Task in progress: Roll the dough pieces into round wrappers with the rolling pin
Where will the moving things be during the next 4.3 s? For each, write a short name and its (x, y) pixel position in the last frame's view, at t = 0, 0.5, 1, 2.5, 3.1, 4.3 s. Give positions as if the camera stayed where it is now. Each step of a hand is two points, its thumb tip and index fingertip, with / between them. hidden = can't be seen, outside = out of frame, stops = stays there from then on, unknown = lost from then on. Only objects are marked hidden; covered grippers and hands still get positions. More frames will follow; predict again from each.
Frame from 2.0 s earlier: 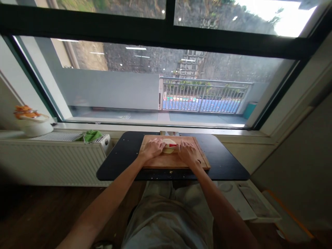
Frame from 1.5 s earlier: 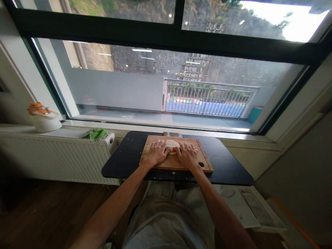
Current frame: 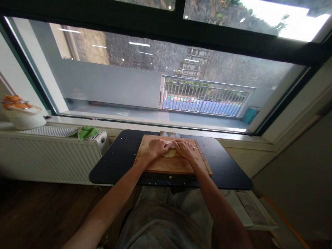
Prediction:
wooden rolling pin with red label: (173, 145) (173, 149) (173, 148) (170, 152) stops
left hand: (172, 144)/(165, 146) (171, 148)/(167, 148) (167, 143)/(163, 146) (159, 146)/(158, 145) (163, 147)/(160, 149) (162, 141)/(161, 133)
right hand: (174, 142)/(174, 144) (173, 147)/(171, 146) (184, 143)/(184, 146) (184, 146)/(185, 143) (185, 152)/(184, 153) unknown

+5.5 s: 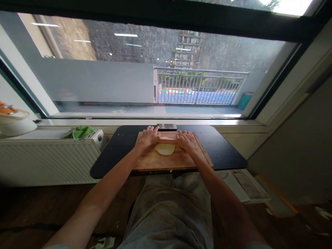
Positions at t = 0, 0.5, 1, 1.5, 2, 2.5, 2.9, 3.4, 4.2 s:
left hand: (158, 133)/(158, 128) (157, 129)/(158, 127) (157, 127)/(157, 127) (160, 130)/(158, 133) (161, 135)/(159, 140) (160, 138)/(157, 142) (160, 136)/(157, 140) stops
right hand: (179, 136)/(178, 132) (179, 131)/(178, 130) (177, 128)/(178, 131) (176, 132)/(178, 134) (176, 136)/(178, 139) (176, 137)/(177, 141) (175, 131)/(176, 135) (173, 127)/(174, 130) (177, 137)/(179, 141)

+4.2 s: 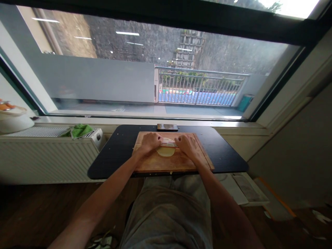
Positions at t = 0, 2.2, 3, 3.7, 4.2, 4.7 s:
wooden rolling pin with red label: (168, 145) (171, 140) stops
left hand: (161, 137)/(159, 141) (160, 129)/(160, 129) (156, 129)/(158, 131) stops

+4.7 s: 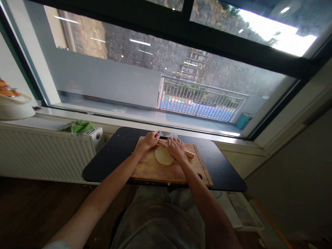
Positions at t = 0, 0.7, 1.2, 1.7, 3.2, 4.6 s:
right hand: (169, 141)/(170, 136) (165, 144)/(166, 140) (159, 149)/(165, 147) (163, 144)/(164, 142) (156, 151)/(161, 146) (156, 152)/(160, 143)

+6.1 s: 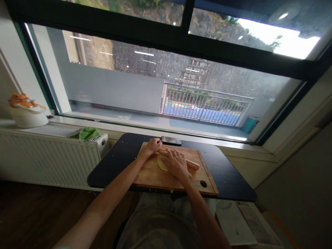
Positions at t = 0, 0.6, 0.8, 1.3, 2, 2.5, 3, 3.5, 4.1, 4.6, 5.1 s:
wooden rolling pin with red label: (176, 158) (175, 158) (176, 160) (174, 156) (172, 154) (170, 155) (169, 155) (168, 156) (167, 161) (167, 163) (168, 157)
left hand: (160, 142)/(161, 146) (159, 143)/(161, 146) (159, 143)/(161, 146) (159, 142)/(161, 145) (159, 143)/(160, 146) (157, 138)/(158, 142) (157, 137)/(157, 141) (157, 143)/(157, 145) (153, 150)/(153, 154) (152, 152)/(153, 153) (155, 149)/(155, 146)
right hand: (163, 158)/(166, 148) (163, 160)/(167, 150) (162, 162)/(166, 150) (173, 154)/(171, 152) (188, 150)/(186, 155) (185, 148)/(184, 157) (184, 148)/(184, 158) (184, 150)/(183, 156) (185, 163)/(181, 162) (183, 162)/(181, 161) (183, 157)/(180, 153)

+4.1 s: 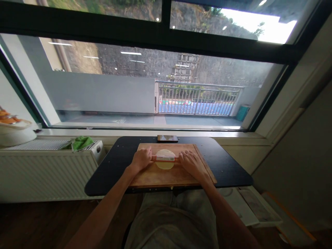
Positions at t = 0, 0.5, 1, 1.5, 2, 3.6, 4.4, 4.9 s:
wooden rolling pin with red label: (165, 158) (165, 161) (165, 155) (166, 150) (166, 156) (165, 149) (165, 154) (165, 155)
left hand: (149, 150)/(150, 154) (149, 152)/(150, 152) (152, 149)/(151, 146) (151, 140)/(153, 139) (157, 149)/(154, 153) (157, 137)/(155, 140) (155, 147)/(153, 151) (155, 146)/(152, 145)
right hand: (183, 158)/(179, 157) (180, 157)/(178, 157) (180, 152)/(177, 149) (175, 143)/(178, 145) (176, 151)/(177, 154) (175, 135)/(175, 140) (176, 150)/(174, 144) (174, 148)/(174, 147)

